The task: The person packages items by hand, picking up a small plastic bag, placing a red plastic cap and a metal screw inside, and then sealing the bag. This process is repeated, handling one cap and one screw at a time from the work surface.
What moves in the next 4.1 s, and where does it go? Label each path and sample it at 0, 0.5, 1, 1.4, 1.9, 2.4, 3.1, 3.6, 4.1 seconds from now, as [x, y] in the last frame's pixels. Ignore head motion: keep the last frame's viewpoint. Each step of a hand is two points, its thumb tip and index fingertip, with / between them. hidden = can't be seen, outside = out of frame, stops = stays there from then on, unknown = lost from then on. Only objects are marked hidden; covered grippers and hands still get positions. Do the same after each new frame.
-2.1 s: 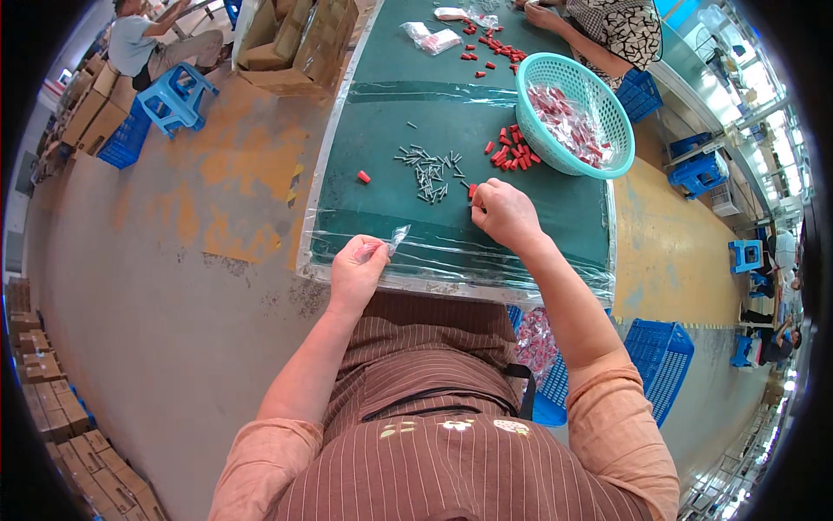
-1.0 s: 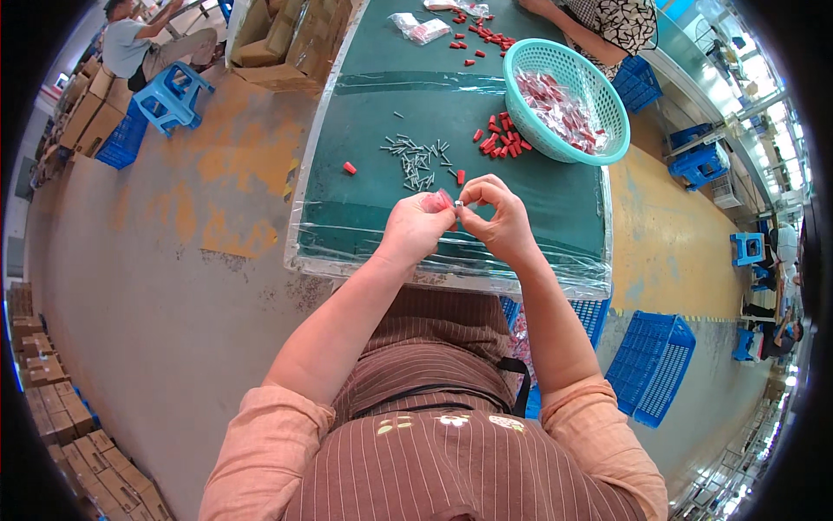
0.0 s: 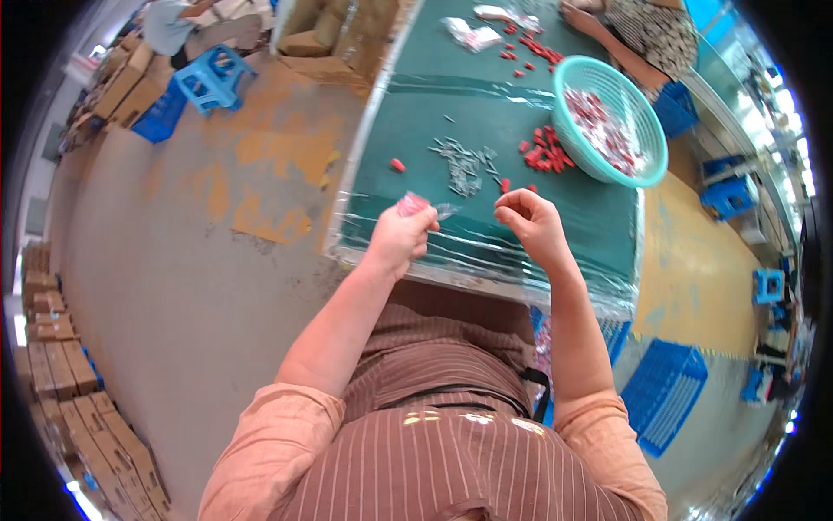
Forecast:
small clear zip bag: [444, 211] [416, 229] [448, 223] [474, 216] [497, 229] [500, 239] [517, 245] [524, 249] [587, 307]
stack of red-striped zip bags: [413, 204] [393, 229] [417, 222] [447, 205] [473, 215] [480, 214] [486, 231] [484, 234] [506, 245]
red plastic cap: [397, 165] hidden hidden hidden [511, 226] [516, 235] [523, 247] [529, 250] hidden
red plastic cap: [505, 185] [505, 185] [501, 201] [498, 213] [494, 229] hidden hidden hidden hidden
left hand: [435, 213]/[432, 220] [413, 227]/[412, 229] [437, 219]/[436, 222] [466, 212]/[461, 215] [491, 224]/[484, 229] [504, 223]/[498, 233] [515, 240]/[513, 239] [517, 241]/[515, 240] [535, 256]/[535, 263]
right hand: [495, 210]/[494, 206] [397, 170]/[398, 167] [505, 183]/[510, 181] [497, 211]/[501, 206] [521, 231]/[511, 212] [516, 249]/[510, 238] [531, 245]/[534, 239] [536, 247]/[541, 235] [596, 308]/[599, 296]

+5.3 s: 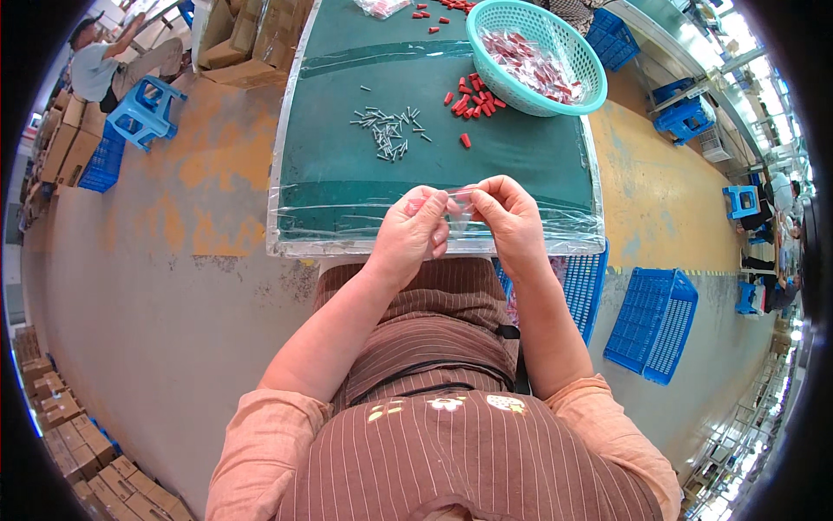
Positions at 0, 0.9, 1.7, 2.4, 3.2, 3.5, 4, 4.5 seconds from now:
small clear zip bag: [459, 204] [459, 198] [443, 198] [384, 201] [378, 205] [376, 205] [376, 202] [385, 191]
stack of red-striped zip bags: [416, 204] [410, 201] [395, 210] [351, 208] [342, 211] [340, 211] [345, 208] [353, 193]
left hand: [439, 194]/[449, 206] [444, 208]/[441, 211] [430, 207]/[428, 211] [375, 209]/[373, 212] [371, 209]/[367, 212] [369, 209]/[365, 211] [370, 205]/[365, 209] [375, 193]/[370, 196]
right hand: [474, 194]/[472, 194] [477, 190]/[483, 180] [447, 219]/[445, 215] [422, 146]/[417, 145] [426, 155]/[428, 151] [423, 163]/[425, 157] [414, 151]/[415, 148] [416, 163]/[419, 157]

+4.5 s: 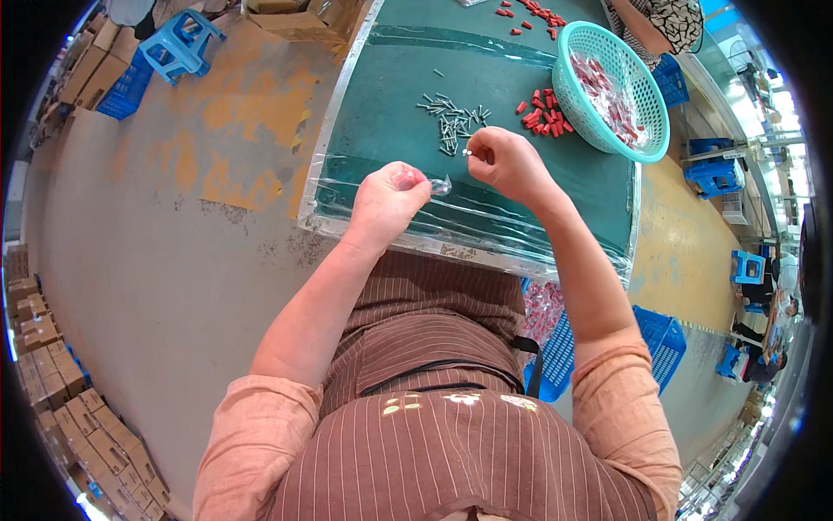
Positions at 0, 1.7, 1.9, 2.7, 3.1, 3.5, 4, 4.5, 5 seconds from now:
small clear zip bag: [440, 186] [458, 195] [457, 197] [484, 200] [486, 206] [492, 197] [486, 207] [445, 184] [420, 178]
stack of red-striped zip bags: [406, 180] [427, 187] [426, 188] [462, 184] [465, 186] [468, 185] [463, 186] [412, 180] [387, 175]
red plastic cap: hidden hidden hidden hidden hidden [503, 192] [473, 190] [445, 189] [420, 183]
left hand: [429, 185]/[424, 188] [448, 194]/[447, 197] [447, 194]/[445, 197] [480, 193]/[475, 193] [488, 195]/[483, 196] [487, 196]/[483, 194] [488, 193]/[480, 202] [437, 185]/[435, 188] [413, 179]/[411, 183]
right hand: [476, 164]/[480, 159] [532, 116]/[526, 111] [531, 136]/[533, 130] [492, 198]/[493, 186] [503, 202]/[502, 192] [510, 200]/[509, 180] [505, 212]/[499, 201] [463, 193]/[455, 176] [455, 159]/[457, 154]

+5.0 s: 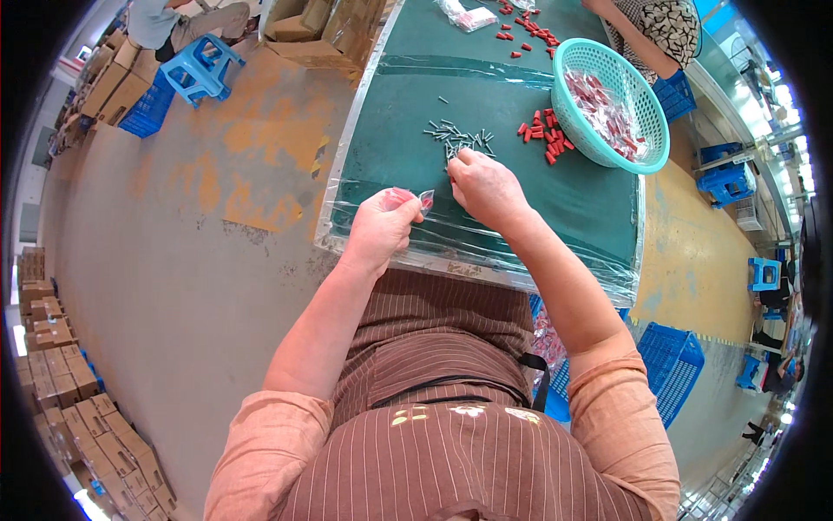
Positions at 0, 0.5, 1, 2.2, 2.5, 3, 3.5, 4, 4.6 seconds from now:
small clear zip bag: [426, 201] [460, 213] [471, 221] [491, 225] [492, 227] [491, 224] [494, 220] [596, 291] hidden
stack of red-striped zip bags: [396, 198] [439, 200] [449, 202] [457, 217] [460, 217] [453, 215] [453, 211] [456, 206] [443, 205]
red plastic cap: [426, 204] hidden hidden [487, 240] [489, 236] [490, 231] [491, 225] [594, 286] hidden
red plastic cap: [460, 193] [467, 200] [478, 215] [493, 226] [496, 229] [493, 223] [495, 219] [597, 285] hidden
left hand: [420, 201]/[418, 205] [461, 205]/[459, 209] [474, 212]/[468, 216] [487, 227]/[487, 218] [489, 222]/[487, 222] [485, 218]/[483, 219] [488, 214]/[487, 212] [484, 214]/[486, 213] [463, 201]/[458, 212]
right hand: [460, 182]/[462, 177] [467, 210]/[466, 199] [486, 226]/[484, 215] [500, 235]/[506, 230] [506, 233]/[512, 229] [505, 223]/[505, 221] [507, 221]/[507, 219] [606, 286]/[605, 284] [595, 389]/[593, 388]

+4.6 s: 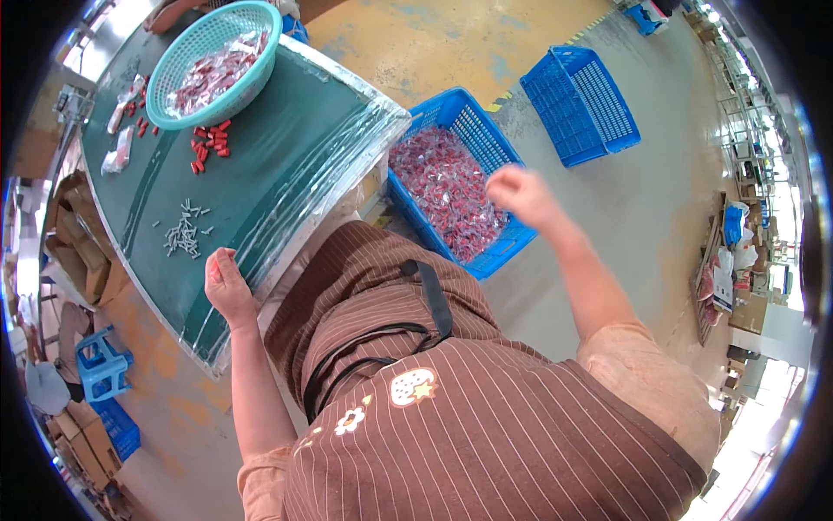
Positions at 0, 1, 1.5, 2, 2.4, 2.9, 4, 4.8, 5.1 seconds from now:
stack of red-striped zip bags: [219, 268] [290, 270] [251, 232] [295, 228] [250, 271] [244, 271] [242, 259] [239, 282] [260, 285]
left hand: [222, 250]/[234, 255] [296, 258]/[288, 256] [260, 215]/[264, 210] [290, 221]/[300, 194] [249, 262]/[267, 242] [250, 252]/[257, 252] [250, 240]/[260, 243] [240, 263]/[255, 254] [243, 261]/[249, 257]
right hand: [493, 192]/[493, 193] [407, 268]/[411, 272] [456, 217]/[454, 214] [312, 243]/[300, 225] [268, 266]/[267, 260] [263, 254]/[272, 247] [268, 246]/[273, 242] [261, 235]/[265, 234] [263, 227]/[261, 227]

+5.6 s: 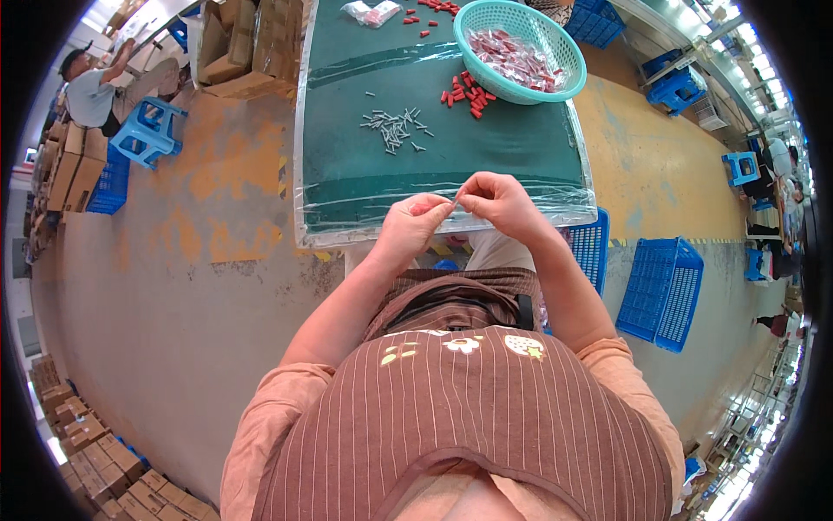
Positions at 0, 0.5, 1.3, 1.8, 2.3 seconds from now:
small clear zip bag: [456, 203] [448, 204] [448, 202] [440, 191] [407, 181]
stack of red-striped zip bags: [422, 207] [413, 203] [425, 211] [413, 205] [376, 199]
left hand: [450, 205]/[451, 206] [447, 204]/[447, 205] [449, 208]/[446, 208] [433, 201]/[434, 203] [396, 191]/[396, 195]
right hand: [463, 201]/[461, 201] [458, 201]/[456, 202] [456, 206]/[457, 203] [441, 214]/[441, 212] [424, 150]/[430, 144]

